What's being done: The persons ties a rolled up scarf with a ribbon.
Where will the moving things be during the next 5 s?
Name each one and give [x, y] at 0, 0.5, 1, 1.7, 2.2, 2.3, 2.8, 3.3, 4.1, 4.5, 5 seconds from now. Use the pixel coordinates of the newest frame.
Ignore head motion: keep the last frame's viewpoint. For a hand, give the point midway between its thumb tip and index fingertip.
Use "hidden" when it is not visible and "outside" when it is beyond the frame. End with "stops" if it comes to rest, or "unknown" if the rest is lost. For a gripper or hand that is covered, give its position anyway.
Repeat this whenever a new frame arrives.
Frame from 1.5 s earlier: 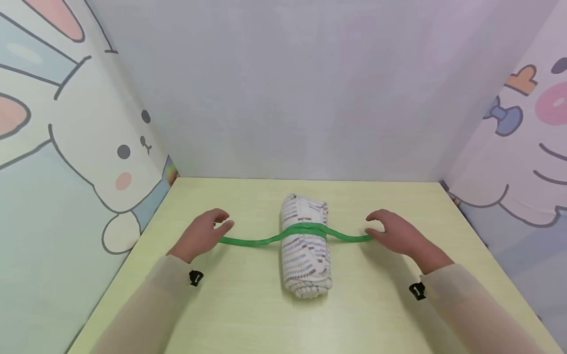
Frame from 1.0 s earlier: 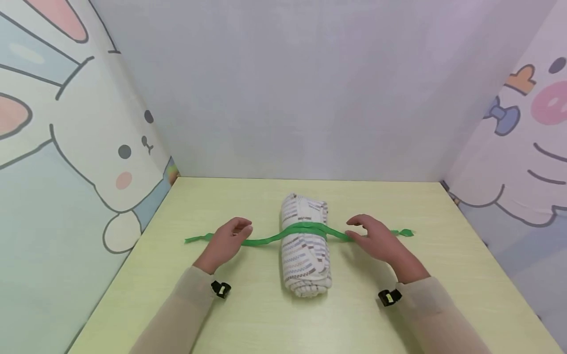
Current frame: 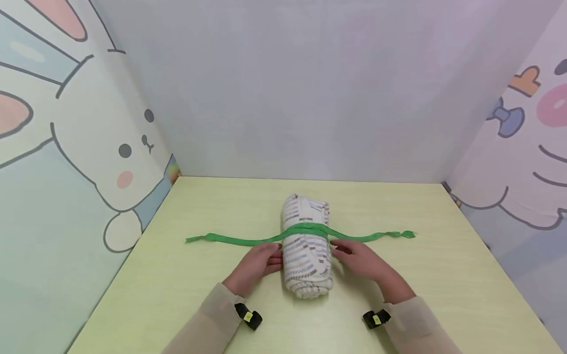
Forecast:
left hand: [281, 250] [276, 242] [272, 228] [271, 223] [272, 215] [272, 214] [272, 214] [283, 212] [308, 204] [313, 199] [309, 197]
right hand: [332, 249] [333, 239] [343, 232] [344, 226] [345, 218] [347, 218] [350, 215] [340, 213] [316, 207] [311, 207] [311, 209]

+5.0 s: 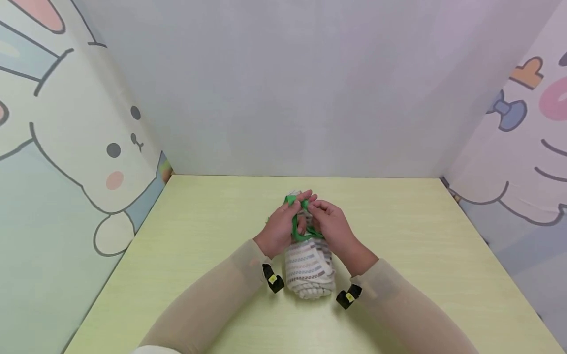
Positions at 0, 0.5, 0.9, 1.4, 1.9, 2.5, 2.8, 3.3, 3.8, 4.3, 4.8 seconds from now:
left hand: [307, 196] [307, 215] [303, 224] [304, 222] [305, 201] [298, 193] [301, 198] [305, 201] [291, 207] [268, 216] [244, 223]
right hand: [309, 208] [311, 206] [305, 211] [308, 210] [312, 213] [310, 207] [314, 209] [318, 204] [334, 206] [349, 216] [367, 218]

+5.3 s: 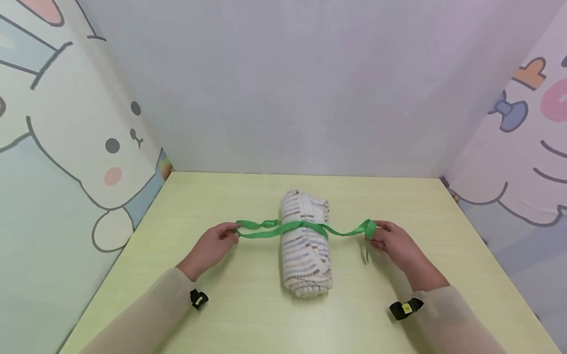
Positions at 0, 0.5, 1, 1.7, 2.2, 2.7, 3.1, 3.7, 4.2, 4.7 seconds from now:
left hand: [236, 231] [262, 232] [281, 237] [273, 234] [262, 226] [244, 216] [226, 220] [212, 240] [222, 232] [211, 227]
right hand: [375, 227] [352, 220] [325, 232] [334, 232] [348, 220] [358, 208] [371, 204] [382, 219] [379, 227] [390, 226]

